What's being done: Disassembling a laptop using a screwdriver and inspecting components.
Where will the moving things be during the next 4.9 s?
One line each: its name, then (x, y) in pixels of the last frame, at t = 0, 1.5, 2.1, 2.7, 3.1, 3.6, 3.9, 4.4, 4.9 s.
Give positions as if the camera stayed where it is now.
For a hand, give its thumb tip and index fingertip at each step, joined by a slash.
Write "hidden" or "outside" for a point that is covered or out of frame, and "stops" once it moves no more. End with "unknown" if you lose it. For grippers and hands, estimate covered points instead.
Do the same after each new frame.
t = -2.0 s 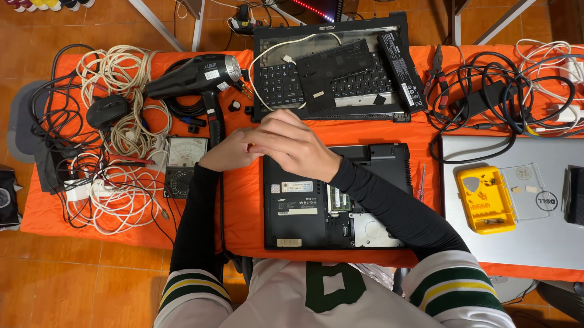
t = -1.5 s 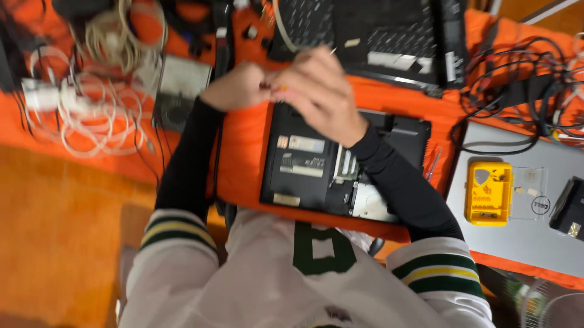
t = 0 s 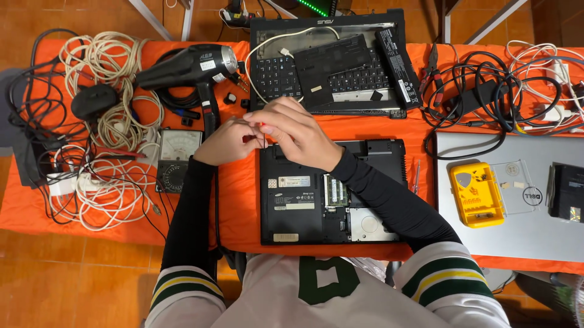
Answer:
red and yellow screwdriver: (262, 128) (260, 134) (260, 135) (265, 129) (263, 130) (257, 130) stops
left hand: (262, 140)/(261, 144) (267, 138)/(259, 131) (267, 139)/(261, 137) (265, 144)/(262, 144) (264, 143)/(260, 141) (263, 143)/(257, 140) (263, 143)/(260, 145) (263, 141)/(257, 137) (263, 142)/(258, 144)
right hand: (263, 129)/(250, 117) (258, 141)/(250, 129) (259, 141)/(251, 128) (262, 135)/(256, 120) (259, 137)/(253, 123) (254, 137)/(249, 122) stops

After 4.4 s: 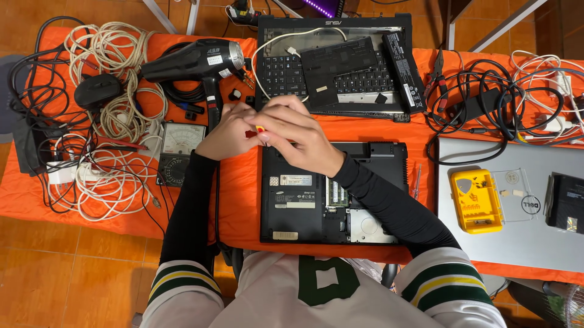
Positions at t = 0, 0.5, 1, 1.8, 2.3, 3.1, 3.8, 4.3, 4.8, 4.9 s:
red and yellow screwdriver: (260, 131) (264, 129) (265, 131) (277, 118) (261, 141) (261, 147) (381, 94) hidden hidden hidden
left hand: (267, 140)/(262, 135) (268, 140)/(263, 142) (268, 143)/(263, 142) (266, 147)/(264, 146) (265, 144)/(261, 142) (263, 149)/(258, 143) (278, 138)/(268, 136) (280, 131)/(267, 132) (274, 134)/(262, 135) (273, 134)/(263, 134)
right hand: (260, 139)/(251, 119) (260, 135)/(255, 117) (265, 135)/(258, 120) (270, 123)/(275, 101) (257, 147)/(253, 130) (258, 154)/(253, 141) (375, 103)/(387, 89) unknown

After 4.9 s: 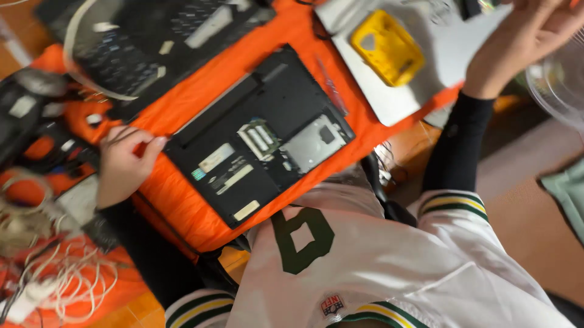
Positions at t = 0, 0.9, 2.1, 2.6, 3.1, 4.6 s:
red and yellow screwdriver: hidden (463, 4) (454, 13) (454, 8) (507, 32) (487, 40)
left hand: (163, 140)/(155, 146) (159, 155)/(153, 162) (159, 158)/(156, 167) (159, 157)/(152, 167) (167, 148)/(160, 154) (167, 150)/(161, 156)
right hand: (548, 6)/outside (500, 9)/(474, 10) (496, 31)/(475, 28) (497, 36)/(479, 38) (540, 38)/(556, 17) (519, 43)/(527, 24)

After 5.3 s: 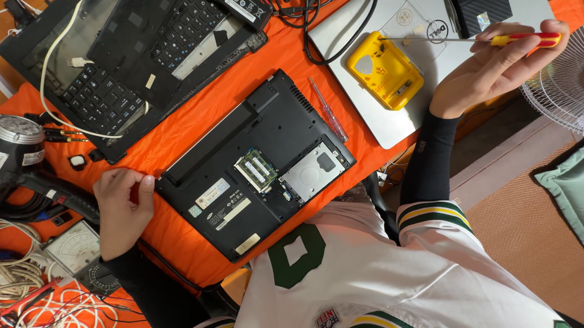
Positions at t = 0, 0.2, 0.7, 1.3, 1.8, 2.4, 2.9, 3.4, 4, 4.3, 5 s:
red and yellow screwdriver: (493, 40) (495, 35) (482, 30) (430, 76) (410, 90) (403, 91) (398, 93) (396, 92) (402, 93) (402, 94) (396, 92)
right hand: (531, 43)/(542, 23) (531, 41)/(551, 16) (514, 37)/(541, 8) (464, 75)/(470, 55) (442, 88)/(440, 72) (432, 88)/(432, 71) (427, 88)/(426, 71) (425, 87)/(425, 73) (432, 90)/(431, 72) (433, 91)/(434, 74) (426, 90)/(425, 72)

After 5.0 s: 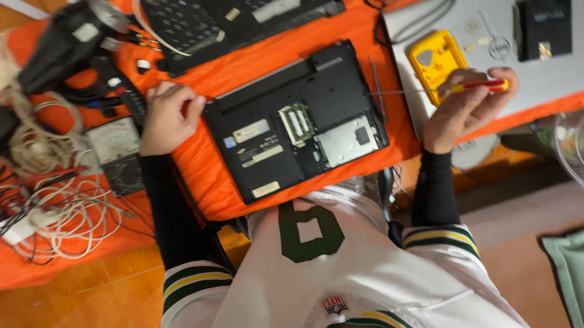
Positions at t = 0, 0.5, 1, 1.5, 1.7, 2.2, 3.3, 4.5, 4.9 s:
red and yellow screwdriver: (454, 88) (404, 70) (388, 78) (374, 56) (384, 55) (380, 84) (374, 82) stops
black Samsung laptop: (296, 122) (296, 122) (293, 130) (277, 131) (276, 124) (274, 130) stops
left hand: (202, 97)/(193, 105) (248, 118)/(231, 101) (360, 167)/(388, 142) (353, 161)/(372, 135) (350, 162)/(371, 130) (351, 159)/(368, 133) (358, 160)/(359, 131) stops
right hand: (485, 90)/(488, 76) (404, 66)/(413, 45) (378, 89)/(383, 71) (362, 67)/(363, 42) (378, 56)/(391, 21) (383, 91)/(393, 67) (363, 90)/(381, 70) (384, 72)/(389, 52) (384, 76)/(386, 62)

